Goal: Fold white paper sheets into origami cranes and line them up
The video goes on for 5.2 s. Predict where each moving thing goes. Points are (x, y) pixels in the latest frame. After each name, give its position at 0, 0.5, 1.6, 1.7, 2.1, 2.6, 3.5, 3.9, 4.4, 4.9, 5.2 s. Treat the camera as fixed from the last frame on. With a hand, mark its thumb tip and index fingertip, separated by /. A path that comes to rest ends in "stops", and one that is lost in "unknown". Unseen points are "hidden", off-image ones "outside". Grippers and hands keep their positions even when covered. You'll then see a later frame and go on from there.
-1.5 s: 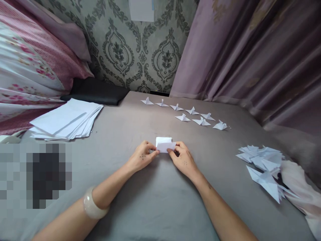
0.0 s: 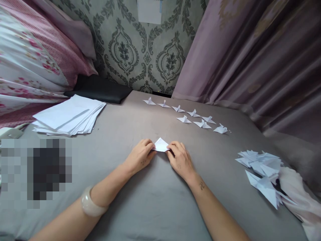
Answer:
white origami paper sheet: (161, 145) (161, 144) (159, 144) (160, 143) (160, 144) (160, 144) (166, 151) (167, 153) (164, 155) (177, 153) (171, 151)
left hand: (156, 151)/(156, 150) (154, 146)/(153, 148) (152, 154)/(156, 154) (152, 156)/(157, 152) (148, 159)/(152, 159) (151, 150)/(152, 149) (162, 152)/(162, 145) (162, 152)/(163, 145) (162, 149)/(163, 139) (167, 165)/(169, 152) (171, 167)/(175, 151)
right hand: (169, 152)/(165, 150) (167, 145)/(168, 148) (165, 150)/(160, 149) (164, 153)/(158, 149) (172, 155)/(167, 148) (168, 149)/(168, 145) (174, 155)/(177, 148) (176, 155)/(173, 150) (168, 162)/(167, 161) (193, 148)/(191, 148) (183, 153)/(181, 153)

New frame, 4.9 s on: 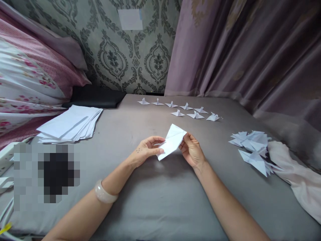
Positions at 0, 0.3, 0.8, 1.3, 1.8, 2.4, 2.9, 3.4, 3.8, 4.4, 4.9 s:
white origami paper sheet: (172, 141) (165, 139) (154, 140) (157, 142) (159, 139) (160, 136) (162, 136) (164, 136) (161, 135) (165, 135) (166, 136)
left hand: (164, 151)/(165, 141) (167, 152)/(169, 139) (155, 138)/(156, 140) (155, 140)/(152, 139) (161, 150)/(161, 142) (162, 146)/(161, 149) (162, 143)/(160, 145) (164, 144)/(159, 142) unknown
right hand: (184, 134)/(183, 135) (176, 138)/(175, 140) (187, 130)/(181, 131) (172, 142)/(175, 133) (175, 148)/(166, 146) (171, 148)/(170, 150) (172, 147)/(174, 148) (176, 149)/(170, 151) (166, 154)/(165, 148) (165, 156)/(166, 151) (178, 155)/(174, 157)

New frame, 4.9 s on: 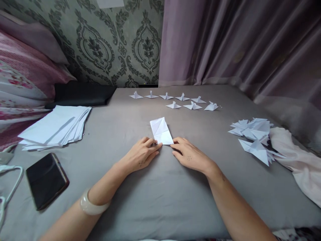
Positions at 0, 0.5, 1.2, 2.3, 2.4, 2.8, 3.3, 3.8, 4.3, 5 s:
white origami paper sheet: (161, 131) (161, 131) (163, 145) (156, 135) (158, 136) (160, 137) (163, 137) (161, 138) (161, 141) (158, 139)
left hand: (157, 153)/(164, 145) (162, 152)/(166, 144) (159, 143)/(165, 134) (145, 125)/(147, 127) (147, 125)/(150, 128) (151, 129)/(154, 133) (150, 129)/(153, 131) (156, 131)/(158, 136) (156, 132)/(156, 135) (152, 131)/(155, 133)
right hand: (175, 151)/(171, 154) (170, 141)/(171, 136) (170, 139)/(166, 137) (166, 137)/(171, 132) (167, 137)/(171, 133) (165, 140)/(168, 130) (170, 135)/(172, 127) (168, 133)/(167, 133) (166, 138)/(165, 134) (161, 140)/(163, 136)

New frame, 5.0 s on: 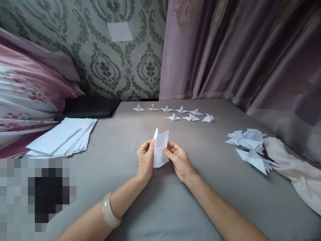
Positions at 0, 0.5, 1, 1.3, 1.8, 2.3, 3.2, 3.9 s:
white origami paper sheet: (160, 148) (164, 145) (162, 149) (161, 148) (158, 146) (156, 143) (160, 146) (164, 146)
left hand: (155, 141)/(157, 143) (154, 142)/(154, 140) (155, 148)/(155, 144) (154, 147)/(153, 144) (152, 146)/(152, 144) (146, 143)/(146, 139) (151, 146)/(152, 143) (156, 150)/(158, 147)
right hand: (164, 148)/(165, 145) (171, 144)/(173, 143) (174, 144)/(174, 142) (169, 149)/(174, 136) (168, 151)/(172, 135) (169, 148)/(171, 140) (169, 149)/(169, 144) (173, 146)/(171, 144)

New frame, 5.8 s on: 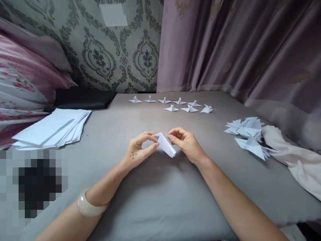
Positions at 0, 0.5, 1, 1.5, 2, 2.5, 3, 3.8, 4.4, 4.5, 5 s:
white origami paper sheet: (165, 144) (161, 140) (159, 144) (160, 144) (161, 140) (159, 135) (161, 137) (162, 142) (158, 139) (157, 135) (161, 134)
left hand: (158, 144)/(157, 143) (154, 139)/(153, 140) (153, 141)/(153, 143) (154, 141)/(153, 143) (156, 140)/(155, 141) (157, 143)/(156, 140) (157, 143)/(157, 142) (159, 141)/(158, 141) (158, 139)/(154, 139) (155, 136)/(150, 137) (158, 141)/(155, 135)
right hand: (169, 136)/(169, 135) (172, 136)/(170, 130) (172, 142)/(166, 140) (168, 140)/(168, 144) (170, 139)/(167, 139) (167, 142)/(161, 140) (168, 142)/(167, 140) (166, 140)/(168, 142) (167, 133)/(166, 130) (165, 134)/(164, 131) (162, 140)/(162, 138)

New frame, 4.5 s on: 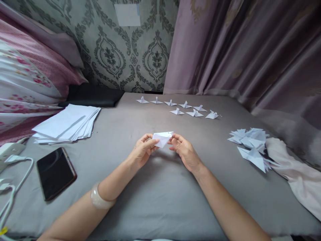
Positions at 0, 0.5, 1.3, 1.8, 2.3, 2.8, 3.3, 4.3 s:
white origami paper sheet: (162, 139) (167, 139) (167, 140) (170, 150) (168, 151) (168, 148) (169, 149) (165, 150)
left hand: (161, 141)/(156, 140) (163, 146)/(161, 140) (162, 148)/(164, 145) (162, 150)/(169, 149) (165, 150)/(167, 148) (166, 148)/(165, 145) (167, 150)/(166, 147) (165, 145)/(163, 148)
right hand: (171, 140)/(169, 136) (167, 145)/(167, 142) (176, 146)/(172, 140) (182, 152)/(172, 148) (179, 152)/(175, 150) (176, 149)/(174, 144) (174, 146)/(173, 146) (166, 144)/(165, 143)

